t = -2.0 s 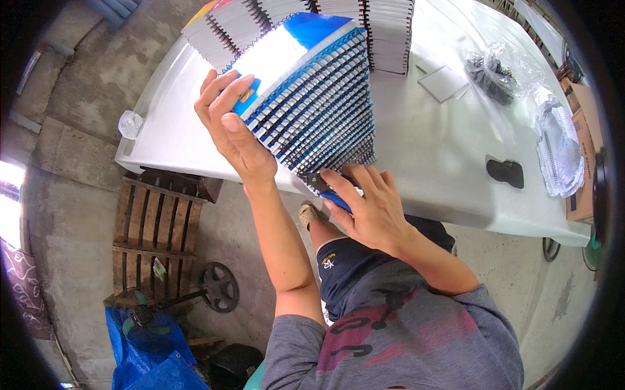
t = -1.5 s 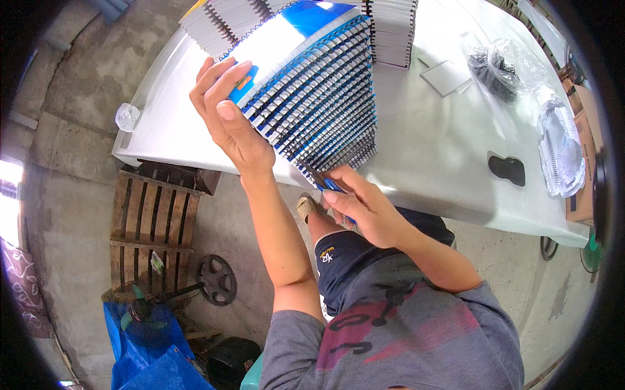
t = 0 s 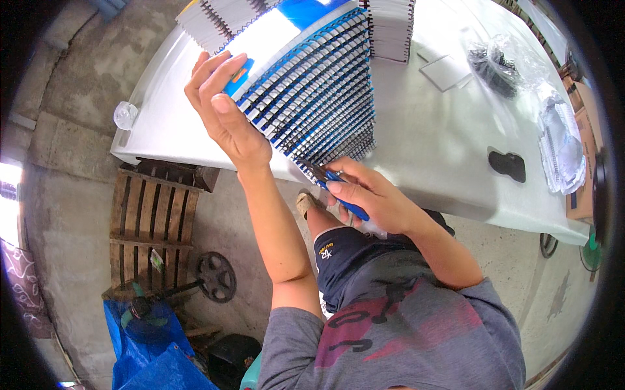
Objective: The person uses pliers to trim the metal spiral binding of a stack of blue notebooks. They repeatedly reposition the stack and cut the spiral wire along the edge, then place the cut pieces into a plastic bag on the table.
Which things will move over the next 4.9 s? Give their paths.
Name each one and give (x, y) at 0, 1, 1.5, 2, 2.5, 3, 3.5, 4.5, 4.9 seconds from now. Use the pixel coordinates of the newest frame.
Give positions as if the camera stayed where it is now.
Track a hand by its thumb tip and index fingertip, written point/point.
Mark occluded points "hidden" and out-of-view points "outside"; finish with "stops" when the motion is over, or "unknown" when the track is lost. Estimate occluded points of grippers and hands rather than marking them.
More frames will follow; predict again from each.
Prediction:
left hand: (216, 104)/(243, 58) (215, 102)/(242, 57) (218, 103)/(245, 59) (216, 104)/(244, 58) (215, 104)/(242, 58) (212, 102)/(242, 55) (215, 105)/(242, 57) (205, 113)/(236, 60) (209, 108)/(238, 55)
right hand: (332, 193)/(323, 177) (334, 197)/(327, 170) (336, 203)/(327, 171) (333, 205)/(327, 174) (339, 205)/(330, 173) (337, 204)/(327, 177) (343, 205)/(333, 174) (340, 211)/(333, 179) (336, 205)/(332, 179)

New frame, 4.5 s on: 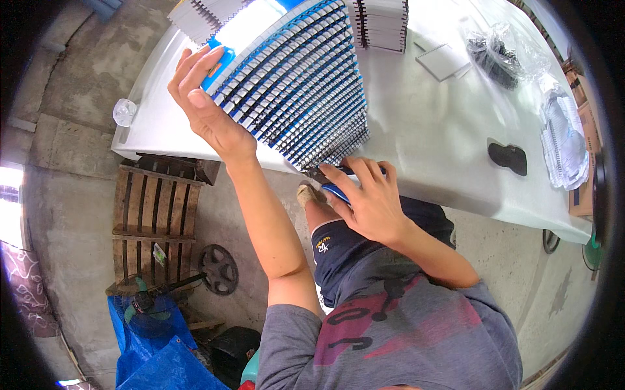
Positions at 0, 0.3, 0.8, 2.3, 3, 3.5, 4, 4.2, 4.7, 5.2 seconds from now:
stack of blue spiral notebooks: (293, 80) (292, 78) (293, 79) (293, 92) (294, 92) (292, 94) (294, 97) stops
left hand: (189, 104)/(221, 50) (193, 99)/(223, 46) (190, 95)/(223, 42) (179, 94)/(202, 44) (181, 92)/(199, 48) (173, 93)/(196, 47) (177, 93)/(197, 46) (186, 91)/(198, 45) (182, 92)/(210, 44) (177, 96)/(207, 46)

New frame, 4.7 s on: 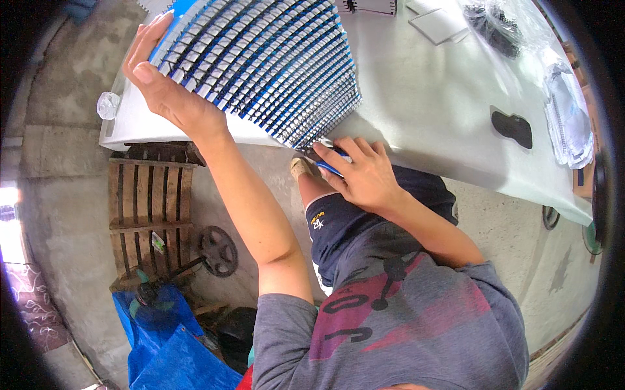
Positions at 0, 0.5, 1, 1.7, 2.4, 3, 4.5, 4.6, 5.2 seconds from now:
stack of blue spiral notebooks: (270, 60) (269, 64) (268, 60) (269, 59) (271, 59) (270, 60) (269, 37) (262, 41) (262, 41)
left hand: (134, 80)/(166, 23) (129, 85)/(163, 25) (132, 84)/(172, 22) (143, 75)/(162, 26) (136, 80)/(175, 23) (132, 81)/(171, 20) (147, 81)/(178, 31) (147, 85)/(175, 33) (141, 81)/(178, 21)
right hand: (328, 172)/(320, 147) (327, 173)/(320, 151) (329, 172)/(323, 146) (329, 175)/(320, 149) (330, 175)/(325, 151) (327, 175)/(324, 151) (327, 175)/(325, 152) (328, 177)/(326, 155) (337, 176)/(332, 153)

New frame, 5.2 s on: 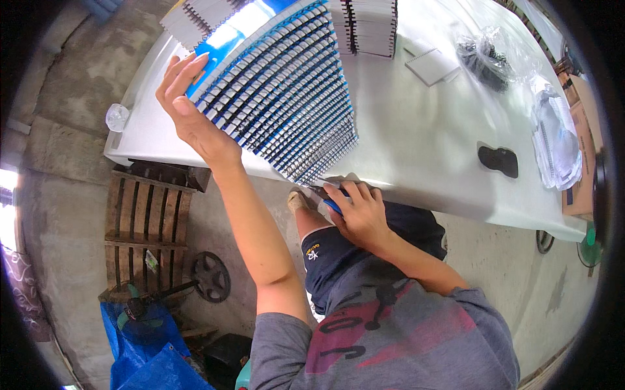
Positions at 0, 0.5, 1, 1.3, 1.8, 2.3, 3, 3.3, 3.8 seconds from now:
stack of blue spiral notebooks: (277, 88) (281, 91) (281, 97) (281, 91) (274, 84) (294, 95) (286, 86) (248, 83) (185, 102)
blue-handled pliers: (330, 198) (327, 198) (326, 201) (331, 204) (430, 146) (438, 148) stops
left hand: (175, 110)/(206, 58) (174, 106)/(197, 59) (170, 107)/(203, 58) (173, 108)/(194, 61) (154, 170)/(125, 98) (299, 185)/(285, 131) (282, 164)/(277, 137) (259, 154)/(252, 136) (203, 138)/(195, 125)
right hand: (333, 210)/(329, 188) (328, 210)/(324, 186) (324, 208)/(323, 195) (324, 214)/(325, 193) (422, 157)/(426, 133) (372, 189)/(365, 165) (329, 147)/(323, 133) (293, 130)/(290, 119) (226, 116)/(228, 109)

